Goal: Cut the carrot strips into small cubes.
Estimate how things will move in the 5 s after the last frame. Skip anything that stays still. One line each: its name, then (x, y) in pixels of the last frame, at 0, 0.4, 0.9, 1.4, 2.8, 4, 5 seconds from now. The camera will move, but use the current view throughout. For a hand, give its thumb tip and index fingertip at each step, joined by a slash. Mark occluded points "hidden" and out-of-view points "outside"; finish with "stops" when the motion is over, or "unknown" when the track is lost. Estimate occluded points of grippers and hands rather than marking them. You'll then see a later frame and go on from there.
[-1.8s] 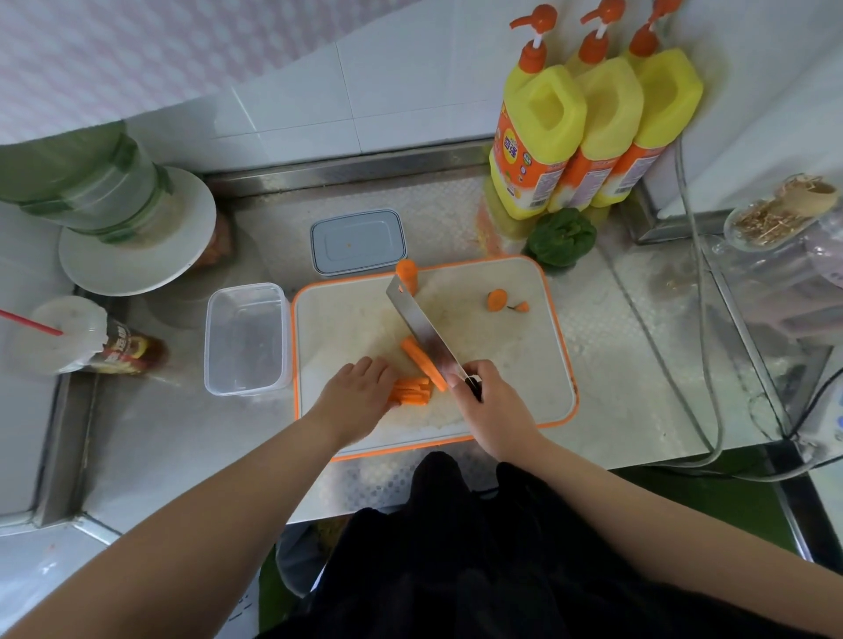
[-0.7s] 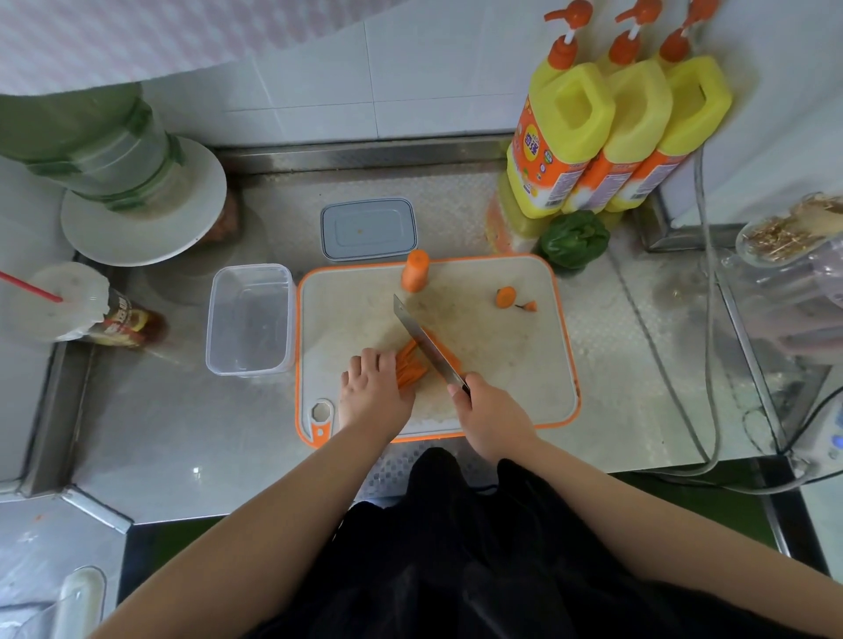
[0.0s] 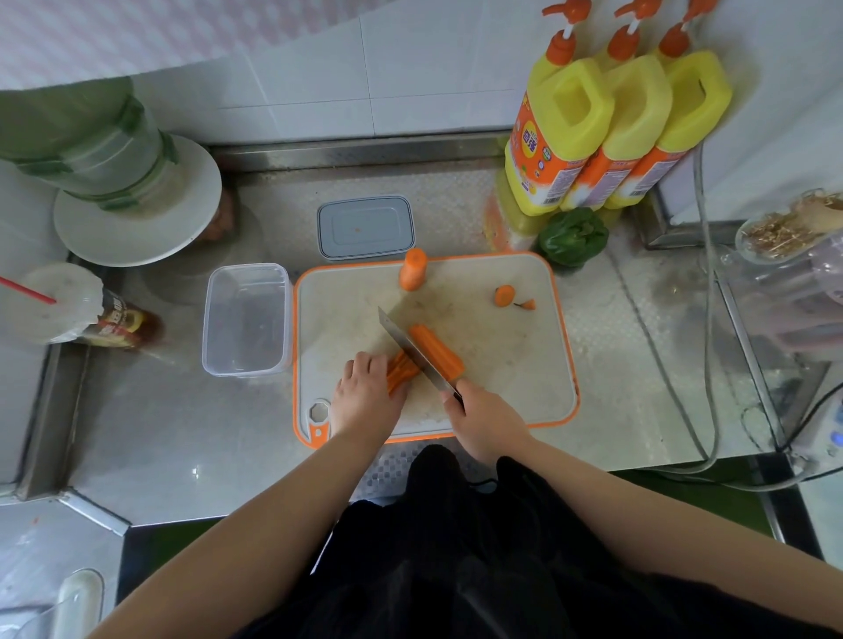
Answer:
steel cleaver with black handle: (421, 358) (413, 358) (408, 360) (404, 361) (408, 369) (404, 365) (393, 371)
left hand: (405, 377)/(386, 361) (402, 386)/(383, 370) (397, 381)/(394, 381) (400, 378)/(398, 380) (395, 386)/(387, 379) (392, 385)/(390, 386) (391, 391)/(390, 391)
right hand: (444, 390)/(458, 411) (450, 392)/(462, 407) (446, 390)/(456, 401) (451, 397)/(448, 396) (466, 404)/(451, 400) (435, 390)/(445, 402) (436, 404)/(438, 409)

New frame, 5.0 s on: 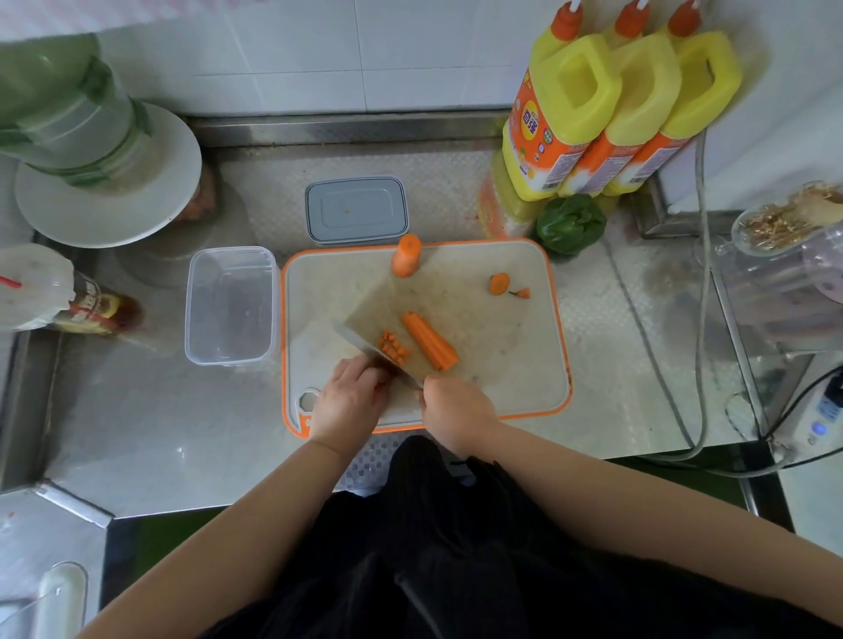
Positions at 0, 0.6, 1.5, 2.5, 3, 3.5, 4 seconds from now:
steel cleaver with black handle: (386, 361) (397, 360) (379, 362) (373, 371) (384, 365) (371, 374) (381, 362)
bunch of thin carrot strips: (391, 350) (382, 370) (388, 354) (390, 353) (388, 355) (387, 354) (394, 351)
left hand: (384, 381)/(382, 380) (378, 402)/(367, 380) (380, 383)/(376, 383) (373, 388)/(369, 390) (373, 399)/(372, 396) stops
right hand: (430, 395)/(431, 399) (428, 388)/(441, 404) (424, 396)/(426, 400) (419, 413)/(422, 408) (419, 391)/(431, 400) (425, 419)/(422, 410) (413, 390)/(428, 404)

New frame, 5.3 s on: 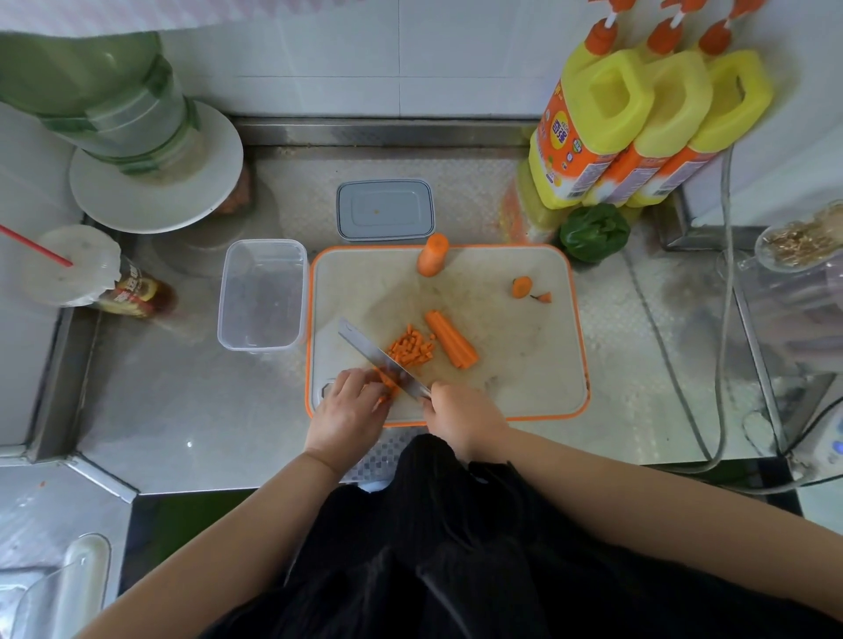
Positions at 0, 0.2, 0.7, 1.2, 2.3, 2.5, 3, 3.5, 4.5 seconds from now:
steel cleaver with black handle: (390, 365) (385, 370) (379, 367) (391, 366) (385, 364) (379, 375) (372, 371) (386, 366) (369, 375)
left hand: (387, 395)/(381, 392) (387, 393)/(381, 394) (388, 391)/(383, 392) (379, 395)/(375, 394) (380, 395)/(375, 392) (378, 396)/(373, 393) (381, 392)/(380, 390) (357, 392)/(356, 383) (355, 390)/(363, 393)
right hand: (425, 398)/(435, 410) (425, 407)/(432, 412) (426, 405)/(425, 406) (422, 391)/(437, 400) (418, 395)/(433, 405) (417, 406)/(428, 413) (418, 412)/(421, 415) (417, 394)/(434, 408) (417, 414)/(420, 417)

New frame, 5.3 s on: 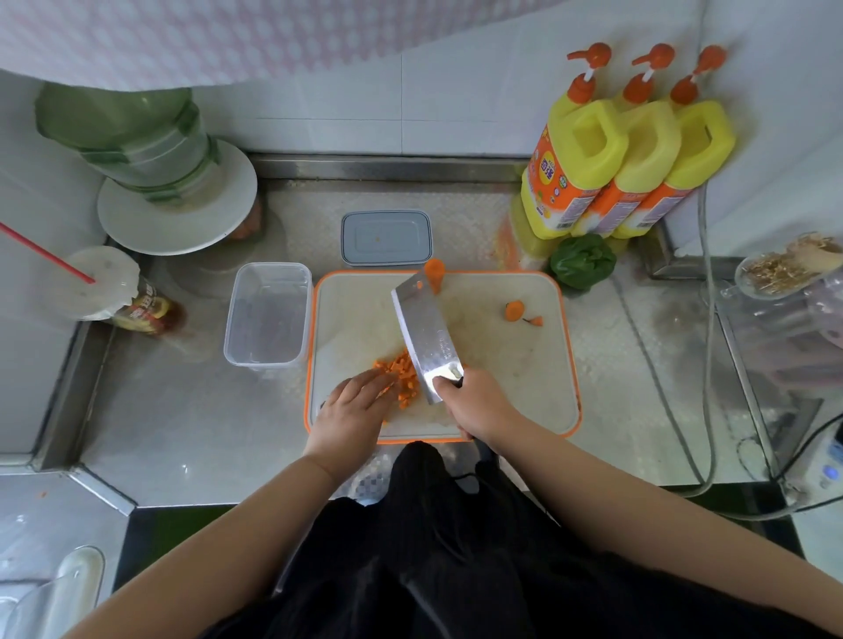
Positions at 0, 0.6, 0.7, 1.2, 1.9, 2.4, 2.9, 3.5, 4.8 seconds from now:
steel cleaver with black handle: (431, 339) (479, 331) (493, 330) (520, 341) (472, 347) (392, 405) (407, 376) (467, 341) (511, 371)
bunch of thin carrot strips: (399, 377) (432, 385) (432, 385) (432, 385) (432, 385) (404, 375) (417, 358) hidden (467, 316)
stack of long carrot slices: (445, 358) (445, 358) (450, 364) (453, 372) (396, 318) (313, 313) (325, 313) (383, 364) hidden
left hand: (371, 410)/(393, 386) (406, 367)/(415, 352) (420, 380)/(430, 354) (443, 373)/(458, 345) (397, 318)/(393, 311) (326, 314)/(332, 316) (338, 315)/(333, 314) (383, 371)/(374, 353) (510, 368)/(496, 326)
right hand: (438, 377)/(450, 394) (494, 375)/(515, 389) (507, 373)/(527, 389) (530, 384)/(554, 406) (499, 379)/(506, 393) (428, 418)/(452, 429) (437, 390)/(457, 408) (489, 370)/(500, 388) (512, 412)/(538, 386)

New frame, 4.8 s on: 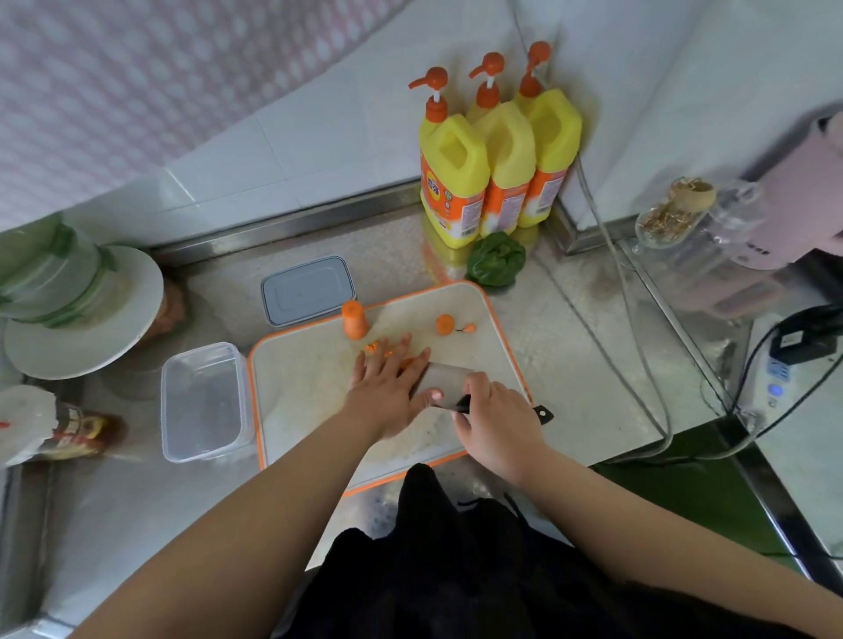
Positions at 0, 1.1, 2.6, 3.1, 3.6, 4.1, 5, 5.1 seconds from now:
steel cleaver with black handle: (448, 386) (430, 378) (401, 400) (401, 399) (390, 389) (385, 395) (376, 409) (370, 413)
bunch of thin carrot strips: (383, 349) (404, 369) (394, 366) stops
stack of long carrot slices: hidden (348, 423) (348, 441) (350, 444) (343, 445) (349, 448) (363, 445) (365, 446)
left hand: (441, 386)/(427, 345) (335, 415)/(329, 395) (356, 453)/(353, 439) (361, 452)/(346, 435) (338, 423)/(333, 427) (348, 449)/(347, 423) (342, 460)/(358, 437) (351, 464)/(357, 436)
right hand: (462, 425)/(475, 393) (460, 405)/(475, 383) (442, 420)/(454, 394) (442, 421)/(453, 396) (433, 415)/(444, 390) (430, 422)/(438, 396) (403, 425)/(416, 419) (402, 428)/(414, 431)

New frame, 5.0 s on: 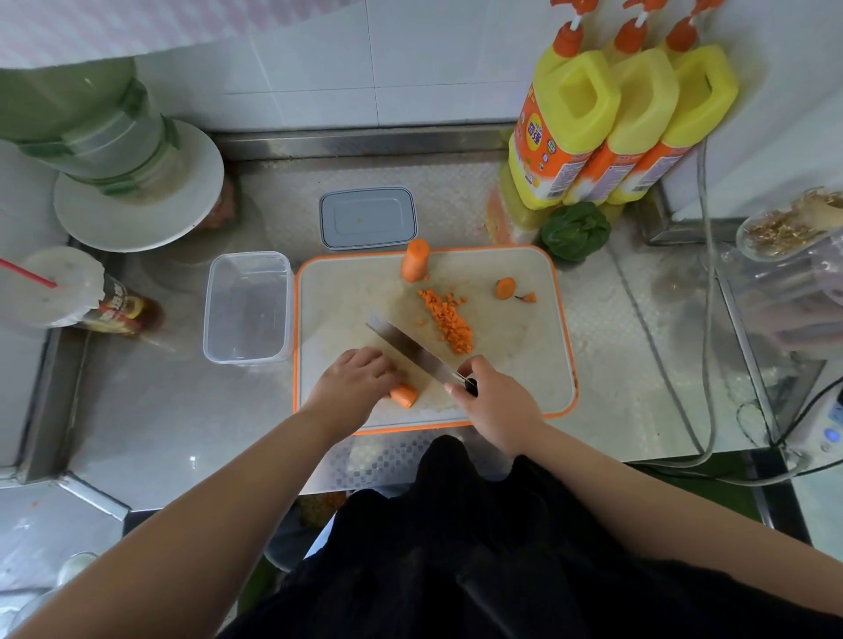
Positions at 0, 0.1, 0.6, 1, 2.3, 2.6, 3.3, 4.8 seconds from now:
steel cleaver with black handle: (424, 358) (417, 361) (399, 373) (398, 372) (398, 377) (391, 373) stops
left hand: (374, 399)/(394, 381) (383, 405)/(395, 379) (383, 407)/(389, 402) (380, 412)/(392, 383) (385, 397)/(391, 397) stops
right hand: (449, 380)/(462, 378) (447, 383)/(457, 389) (436, 390)/(453, 405) (436, 392)/(451, 407) (437, 392)/(451, 405) (430, 392)/(443, 402) (437, 397)/(446, 405) (426, 397)/(444, 407)

